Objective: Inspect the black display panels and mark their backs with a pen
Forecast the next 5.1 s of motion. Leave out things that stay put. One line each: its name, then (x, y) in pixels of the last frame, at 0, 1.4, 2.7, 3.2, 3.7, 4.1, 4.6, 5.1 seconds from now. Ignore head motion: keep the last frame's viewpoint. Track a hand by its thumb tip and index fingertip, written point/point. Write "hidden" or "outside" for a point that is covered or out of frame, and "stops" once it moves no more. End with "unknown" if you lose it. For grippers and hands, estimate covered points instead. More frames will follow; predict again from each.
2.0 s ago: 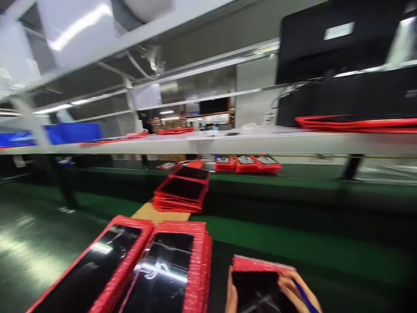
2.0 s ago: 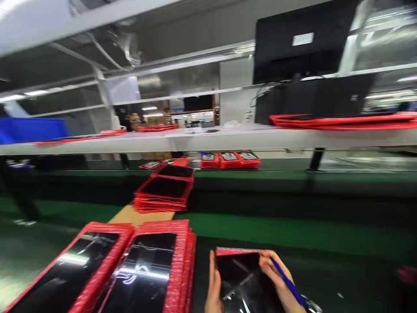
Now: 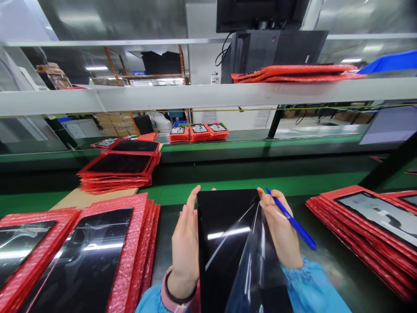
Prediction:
black display panel: (238, 256) (216, 255) (159, 278) (63, 294) stops
black display panel: hidden hidden (211, 287) (211, 287) (211, 287) (215, 278) (222, 289) (223, 300)
blue pen: (292, 220) (271, 243) hidden hidden (252, 280) (251, 281) (257, 271) (292, 274)
red bubble-wrap sleeve: (191, 211) (191, 211) (160, 265) (73, 290) (67, 299) stops
left hand: (187, 210)/(199, 191) (189, 221)/(186, 217) (144, 261)/(139, 240) (61, 254)/(61, 244) (146, 275)/(147, 259) (184, 276)/(182, 258) (196, 254)/(195, 245) (191, 234)/(183, 217)
right hand: (261, 199)/(271, 196) (254, 235)/(247, 229) unknown

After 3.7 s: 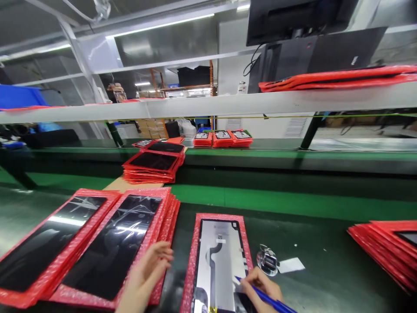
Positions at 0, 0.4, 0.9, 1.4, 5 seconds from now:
black display panel: (220, 268) (226, 267) (231, 273) (230, 267) (207, 202)
blue pen: (267, 298) (266, 300) (274, 290) (317, 302) hidden
left hand: (165, 257)/(167, 245) (196, 271)/(196, 254) (210, 252)/(209, 245) (207, 230)/(200, 214) (160, 200)/(162, 199)
right hand: (242, 277)/(247, 290) (239, 282)/(250, 300) (244, 270)/(252, 289) (285, 256)/(269, 250) unknown

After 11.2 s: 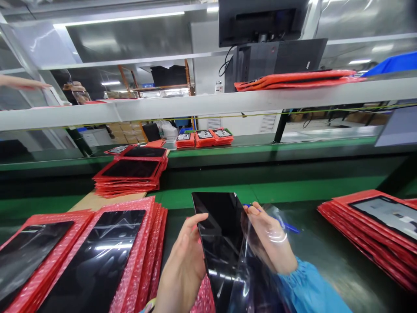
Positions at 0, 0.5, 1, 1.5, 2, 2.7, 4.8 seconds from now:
black display panel: (231, 256) (230, 259) (230, 254) (254, 256) (256, 264) hidden (94, 272)
blue pen: (277, 222) (278, 222) (285, 225) (351, 255) (367, 265) (284, 254) hidden
left hand: (188, 225)/(204, 213) (189, 222)/(200, 207) (186, 223)/(196, 204) unknown
right hand: (252, 210)/(255, 204) (251, 210)/(258, 210) (256, 211)/(266, 202) (299, 249)/(338, 249) (302, 237)/(353, 237) (264, 242)/(260, 242) unknown

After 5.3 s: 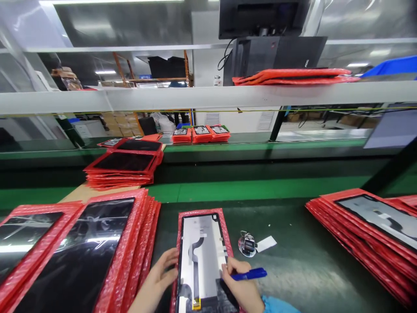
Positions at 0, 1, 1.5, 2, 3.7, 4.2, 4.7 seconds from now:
black display panel: (203, 263) (205, 261) (197, 228) (198, 210) hidden (234, 186) (192, 192)
blue pen: (248, 275) (259, 283) (279, 274) (315, 258) hidden (303, 252) (268, 249)
left hand: (177, 269)/(176, 253) (198, 249)/(196, 239) (178, 212)/(170, 195) (174, 203)/(170, 187) unknown

